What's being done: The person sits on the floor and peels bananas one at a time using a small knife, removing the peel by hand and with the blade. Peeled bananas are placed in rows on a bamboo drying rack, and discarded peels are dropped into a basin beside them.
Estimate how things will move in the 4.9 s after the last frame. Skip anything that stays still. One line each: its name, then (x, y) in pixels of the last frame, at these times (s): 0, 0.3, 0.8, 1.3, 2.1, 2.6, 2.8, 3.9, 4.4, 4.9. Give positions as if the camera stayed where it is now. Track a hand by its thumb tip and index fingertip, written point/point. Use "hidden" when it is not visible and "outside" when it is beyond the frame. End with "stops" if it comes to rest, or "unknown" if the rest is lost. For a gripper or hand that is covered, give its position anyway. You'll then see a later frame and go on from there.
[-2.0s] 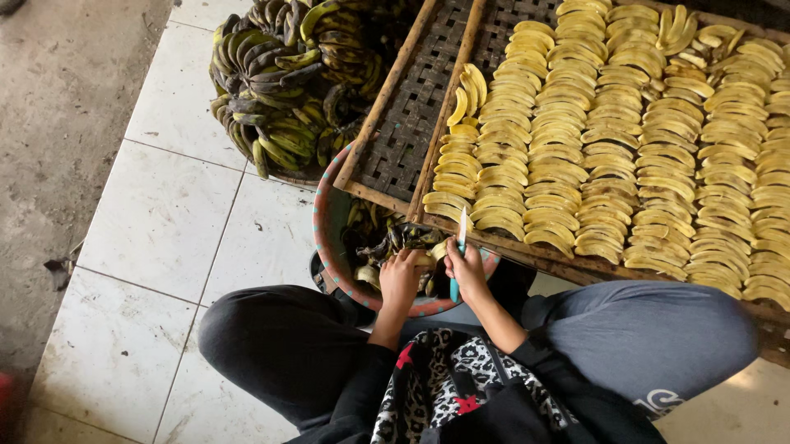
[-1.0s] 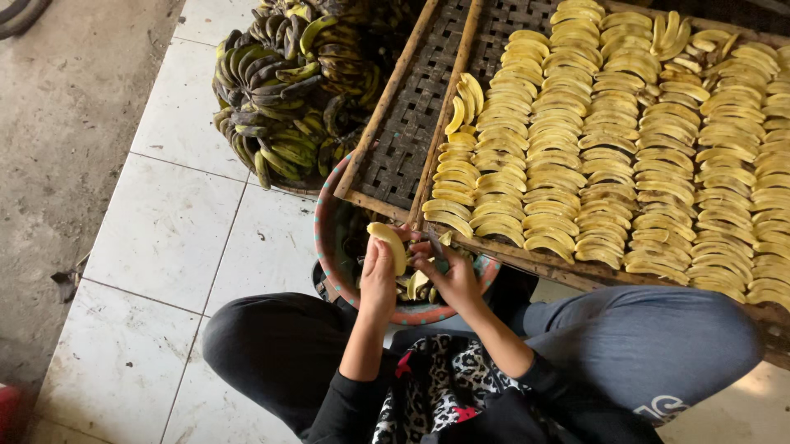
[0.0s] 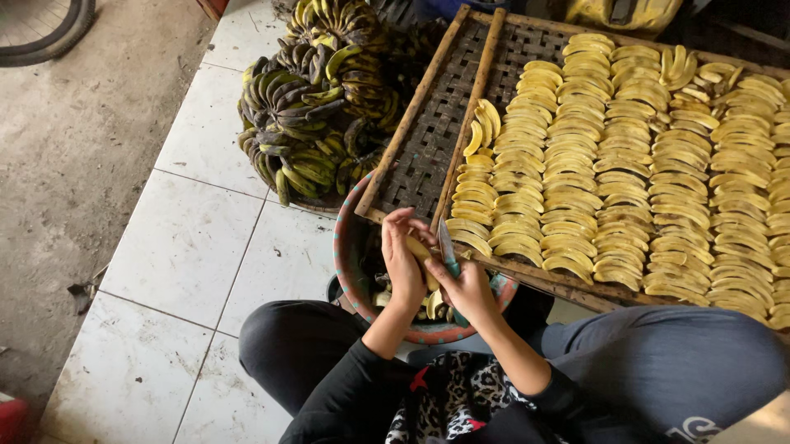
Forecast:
small knife with teal handle: (449, 257) (428, 279) (425, 281) hidden hidden hidden (407, 200) (538, 81) (424, 164) (473, 121)
banana: (420, 253) (400, 251) (398, 254) (410, 256) (424, 259) (422, 240) (402, 208) (399, 209) (427, 170) (459, 113)
left hand: (390, 222)/(407, 210) (354, 225)/(378, 221) (358, 224)/(380, 228) (382, 224)/(399, 227) (414, 226)/(427, 230) (410, 209)/(438, 194) (376, 157)/(424, 154) (378, 204)/(387, 202) (399, 185)/(401, 181) (407, 182)/(399, 171)
right hand: (429, 266)/(435, 284) (435, 290)/(427, 262) (434, 293)/(425, 266) (434, 280)/(430, 253) (438, 253)/(432, 233) (452, 192)/(450, 151) (423, 201)/(404, 187) (530, 86)/(532, 86) (417, 182)/(412, 178) (458, 126)/(457, 129)

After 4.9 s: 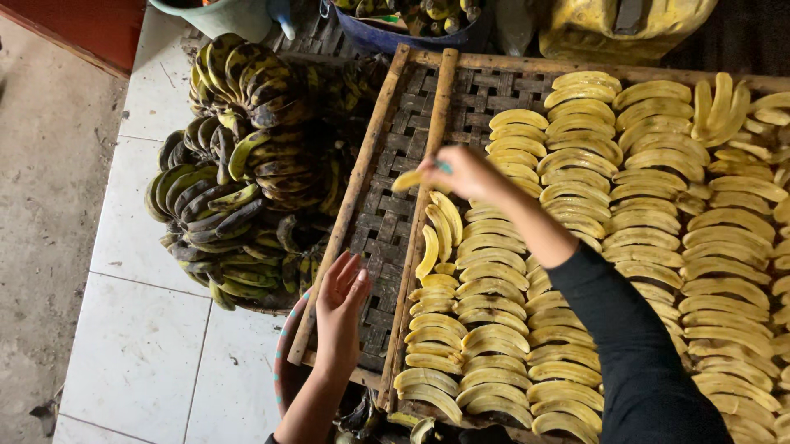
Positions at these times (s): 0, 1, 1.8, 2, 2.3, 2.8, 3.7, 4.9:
small knife with teal handle: (442, 166) (461, 194) (520, 53) (507, 72) (513, 76) (441, 222) (544, 56) (440, 295)
banana: (413, 179) (519, 108) (519, 108) (519, 108) (519, 108) (519, 108) (519, 108) hidden
yellow banana slice: (452, 216) (452, 219) (507, 71) (505, 90) (509, 96) (519, 94) (519, 94) hidden
yellow banana slice: (441, 232) (441, 232) (441, 232) (441, 232) (441, 232) (439, 234) (515, 77) hidden
left hand: (360, 276)/(352, 255) (346, 300)/(352, 293) (340, 312)/(348, 305) (331, 315)/(340, 305) (333, 316)/(343, 310) (336, 317)/(346, 310) (334, 322)/(346, 316) (405, 374)/(416, 360)
right hand: (423, 177)/(424, 178) (445, 215)/(464, 195) (507, 70)/(514, 60) (505, 81)/(506, 76) (512, 83)/(509, 83) (433, 236)/(445, 218) (537, 65)/(536, 59) (428, 314)/(433, 301)

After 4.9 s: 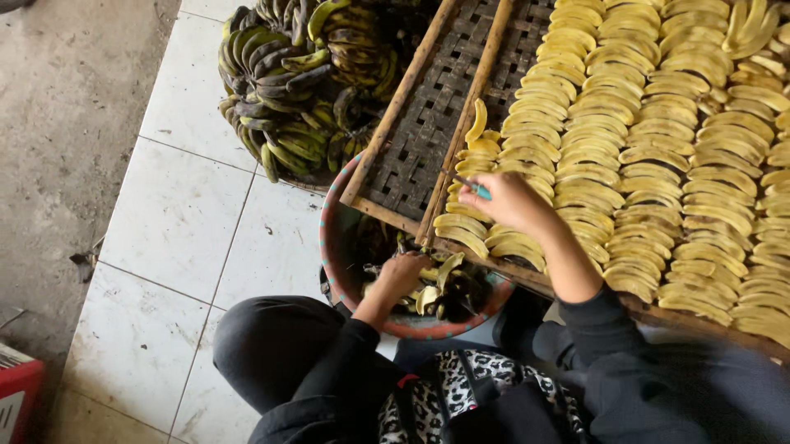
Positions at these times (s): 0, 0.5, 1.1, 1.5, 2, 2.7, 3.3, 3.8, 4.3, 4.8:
small knife with teal handle: (474, 186) (463, 275) (452, 265) (443, 256) (428, 243) (418, 245) (412, 266) (461, 233) (442, 217) (443, 232)
small banana: hidden hidden hidden hidden (413, 252) (390, 247) (400, 238) (373, 232) (396, 234) (399, 228)
left hand: (419, 275)/(431, 264) (453, 290)/(466, 274) (453, 292)/(438, 279) (398, 264)/(398, 254) (389, 206)/(400, 212) (364, 224)/(367, 219) (406, 216)/(416, 189) (386, 208)/(393, 193) (404, 214)/(411, 211) (395, 198)/(413, 199)
right hand: (461, 200)/(465, 194) (446, 289)/(462, 285) (439, 267)/(444, 251) (438, 258)/(448, 244) (436, 284)/(441, 251) (423, 262)/(427, 246) (412, 272)/(418, 256) (465, 245)/(470, 230) (419, 216)/(421, 209) (434, 213)/(429, 227)

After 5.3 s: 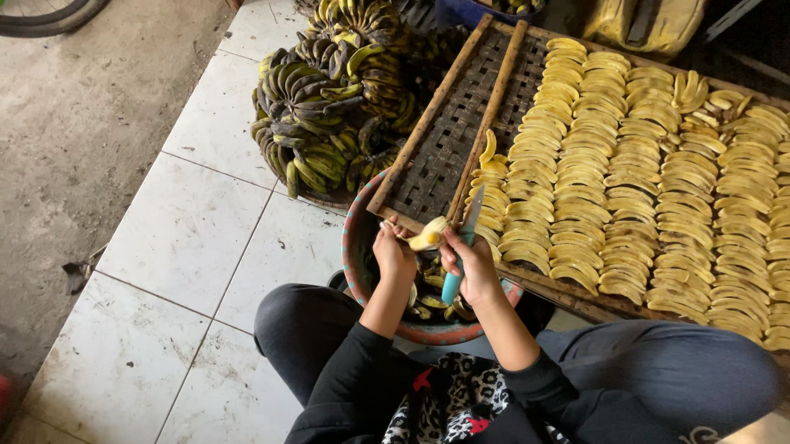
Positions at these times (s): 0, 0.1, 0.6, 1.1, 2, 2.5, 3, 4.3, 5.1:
small knife with teal handle: (463, 244) (471, 243) (461, 254) (465, 279) (451, 274) (468, 278) (461, 281) hidden hidden
small banana: (425, 239) (431, 238) (422, 238) (414, 203) (413, 185) stops
banana peel: (437, 226) (446, 224) (441, 232) (448, 271) hidden hidden hidden hidden hidden
small banana: hidden hidden hidden hidden hidden hidden hidden (441, 209) (452, 179)
left hand: (385, 214)/(398, 209) (384, 217)/(393, 211) (433, 235)/(438, 228) (411, 184)/(404, 189) (441, 304)/(437, 280) (445, 281)/(453, 272) (434, 298)/(432, 294) (409, 197)/(425, 197) (442, 165)/(455, 151)
right hand: (450, 230)/(447, 238) (458, 228)/(454, 237) (450, 238)/(448, 242) (453, 278)/(453, 273) (442, 292)/(459, 279) (452, 293)/(455, 273) (441, 290)/(456, 263) (463, 226)/(468, 195) (476, 214)/(478, 199)

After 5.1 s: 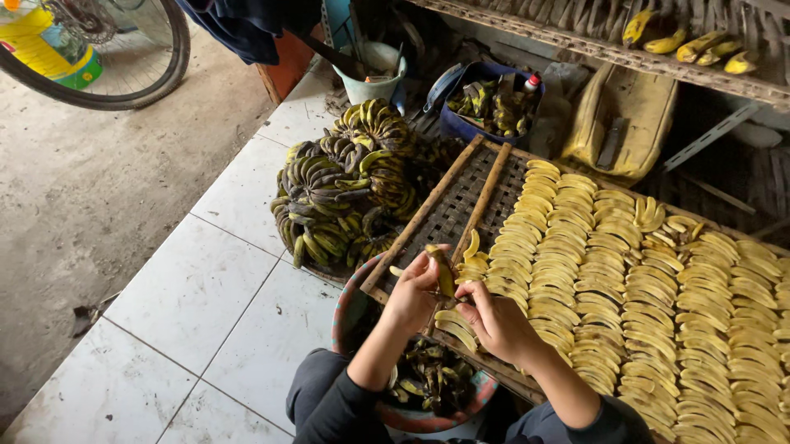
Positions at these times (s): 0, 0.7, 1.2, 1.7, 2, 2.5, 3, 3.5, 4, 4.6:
small knife with teal handle: hidden hidden (465, 264) (458, 288) (462, 285) (436, 289) (459, 284) (425, 337) (476, 284) (463, 296)
small banana: (442, 271) (416, 260) (434, 270) (425, 277) (368, 264) (409, 276) (426, 262) (401, 274) (419, 289) (419, 289)
banana peel: hidden hidden hidden (438, 274) (433, 285) (436, 279) (439, 274) (405, 348) hidden hidden
left hand: (434, 259)/(446, 248) (412, 258)/(413, 254) (433, 271)/(430, 273) (410, 256)/(416, 257) (342, 254)/(353, 250) (397, 254)/(397, 252) (437, 266)/(427, 243) (395, 250)/(400, 249) (438, 373)/(433, 360) (458, 390)/(459, 373)
right hand: (460, 305)/(463, 291) (412, 312)/(412, 292) (444, 271)/(442, 267) (453, 272)/(448, 279) (448, 282)/(440, 287) (419, 291)/(424, 282) (448, 269)/(445, 274) (413, 341)/(414, 342) (475, 295)/(487, 303) (469, 311)/(479, 311)

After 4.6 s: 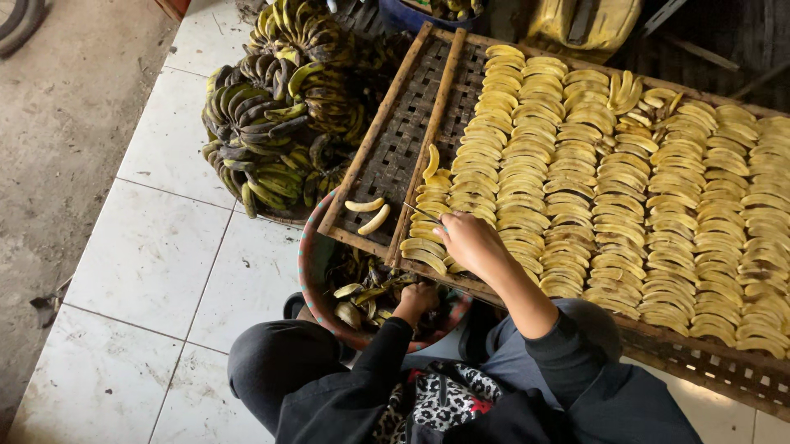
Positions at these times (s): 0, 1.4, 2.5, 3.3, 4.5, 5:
small knife with teal handle: (427, 216) (413, 228) (358, 268) (379, 220) (397, 211) (391, 201)
small dark-skinned banana: hidden hidden (371, 276) (374, 237) (370, 223) (363, 222)
left hand: (440, 302)/(439, 285) (396, 264)/(397, 245) (348, 262)/(378, 267) (389, 249)/(366, 226) (362, 225)/(370, 218) (344, 211)/(346, 213)
right hand: (435, 230)/(446, 228) (427, 243)/(439, 236) (373, 272)/(360, 248) (387, 223)/(388, 225) (367, 224)/(368, 214) (370, 214)/(368, 210)

